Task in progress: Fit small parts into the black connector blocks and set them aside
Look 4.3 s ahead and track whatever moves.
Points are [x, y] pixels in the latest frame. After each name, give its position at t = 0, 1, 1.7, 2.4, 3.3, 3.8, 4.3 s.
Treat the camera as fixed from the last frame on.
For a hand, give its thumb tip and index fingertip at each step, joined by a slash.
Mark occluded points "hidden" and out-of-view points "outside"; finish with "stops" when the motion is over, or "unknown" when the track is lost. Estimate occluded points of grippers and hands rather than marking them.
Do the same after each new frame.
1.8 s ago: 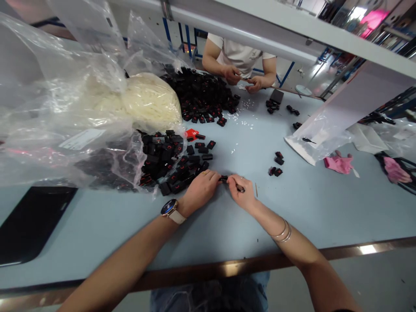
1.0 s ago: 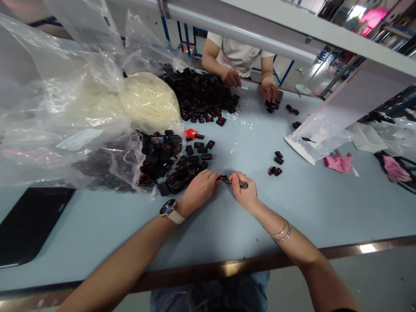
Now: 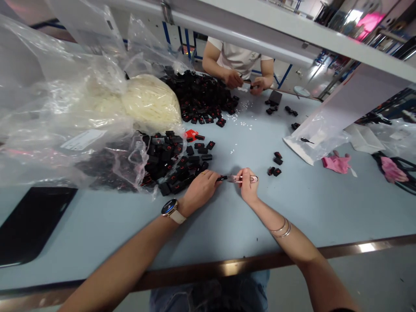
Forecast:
metal tweezers: [243, 179] [243, 174] [243, 175] [269, 166] [243, 155] [232, 150] [241, 161]
black connector block: [223, 178] [207, 168] hidden hidden hidden hidden hidden
black connector block: [271, 171] [271, 171] [271, 171] hidden [225, 181] stops
left hand: [220, 181]/[220, 181] [214, 175]/[212, 177] [219, 177]/[217, 179] [218, 178]/[218, 180] [222, 183]/[223, 181] stops
right hand: [246, 170]/[237, 179] [246, 163]/[239, 174] [249, 164]/[238, 177] [265, 168]/[270, 168] [236, 153]/[236, 156] [230, 150]/[232, 152] [243, 162]/[239, 160]

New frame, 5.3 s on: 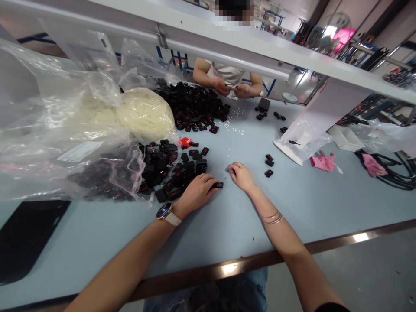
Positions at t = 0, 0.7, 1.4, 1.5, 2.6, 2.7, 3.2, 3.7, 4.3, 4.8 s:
metal tweezers: [231, 169] [230, 175] [225, 177] [225, 177] [223, 181] [223, 181] [221, 183] [220, 185] [228, 176] [232, 171]
right hand: [231, 172]/[227, 170] [222, 177]/[222, 176] [218, 179]/[218, 181] [218, 179]/[216, 181] [218, 182]/[216, 182] [217, 182]/[216, 182] [219, 184]/[214, 182] [220, 184]/[214, 184] [219, 175]/[218, 178] [224, 171]/[222, 173]

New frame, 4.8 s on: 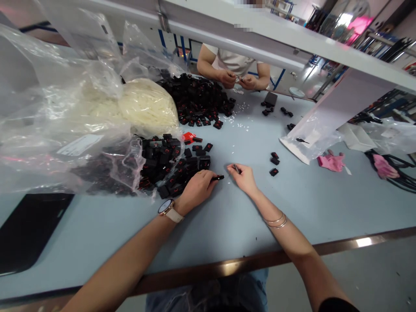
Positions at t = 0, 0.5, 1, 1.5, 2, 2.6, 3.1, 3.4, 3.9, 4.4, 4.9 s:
metal tweezers: [237, 169] [231, 182] [229, 179] [227, 180] [225, 183] [238, 180] [235, 180] stops
right hand: [228, 168]/[226, 170] [226, 187]/[229, 189] [223, 182]/[224, 185] [222, 180]/[222, 182] [223, 183]/[218, 179] [239, 172]/[228, 172] [233, 173]/[226, 178] [231, 173]/[225, 179] [228, 172]/[223, 180] [232, 174]/[226, 180] [232, 172]/[225, 179]

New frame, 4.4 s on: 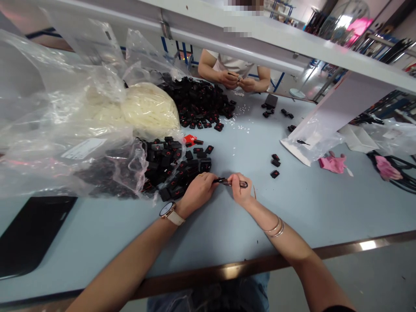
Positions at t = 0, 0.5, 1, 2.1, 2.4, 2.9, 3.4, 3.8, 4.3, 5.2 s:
metal tweezers: [236, 184] [235, 182] [233, 181] [241, 172] [257, 165] [278, 162] [230, 180] [244, 156] [239, 149] [237, 175]
black connector block: [220, 180] [220, 180] [219, 180] [203, 169] hidden hidden hidden hidden hidden hidden
black connector block: [276, 163] [276, 163] [276, 163] [276, 163] [276, 163] [274, 162] [225, 182] stops
left hand: [217, 182]/[217, 182] [217, 182]/[217, 182] [217, 183]/[217, 182] [211, 177]/[208, 164] [211, 179]/[209, 164] [216, 180]/[217, 179] [220, 185]/[223, 181] stops
right hand: [233, 176]/[226, 182] [233, 175]/[226, 182] [230, 174]/[226, 182] [246, 162]/[238, 172] [257, 156]/[250, 163] [274, 164]/[278, 168] [223, 187]/[225, 182] [239, 156]/[239, 160] [238, 149]/[236, 148] [236, 177]/[229, 172]

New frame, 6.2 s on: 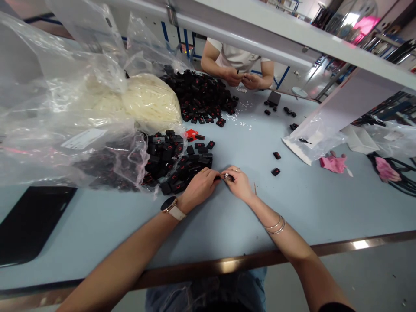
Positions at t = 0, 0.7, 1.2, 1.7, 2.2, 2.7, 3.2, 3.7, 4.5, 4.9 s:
metal tweezers: [229, 177] [231, 179] [229, 180] [224, 184] [224, 185] [243, 179] [237, 182] stops
right hand: [225, 177]/[218, 177] [227, 179]/[221, 173] [227, 180]/[219, 175] [226, 181]/[217, 177] [226, 183]/[217, 177] [241, 174]/[232, 169] [238, 176]/[229, 182] [235, 176]/[227, 180] [231, 175]/[225, 181] [228, 176]/[225, 184]

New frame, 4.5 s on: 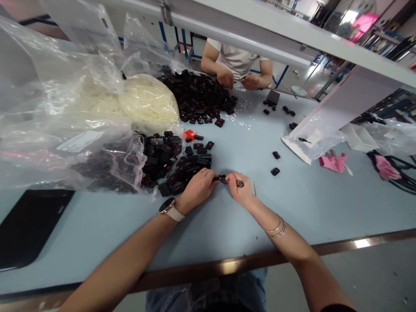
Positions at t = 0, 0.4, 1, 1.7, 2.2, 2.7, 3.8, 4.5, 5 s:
metal tweezers: [235, 182] [233, 183] [235, 183] [233, 179] [242, 174] [242, 173] [244, 178] [278, 166] [233, 177]
black connector block: [275, 171] [275, 171] [275, 171] [275, 171] [275, 171] [275, 171] [275, 171] [274, 170] [227, 179]
right hand: [230, 176]/[224, 181] [227, 177]/[224, 184] [234, 176]/[226, 182] [231, 171]/[225, 180] [247, 164]/[237, 175] [249, 162]/[239, 172] [249, 163]/[241, 176] [270, 173]/[278, 171] [229, 183]/[224, 176]

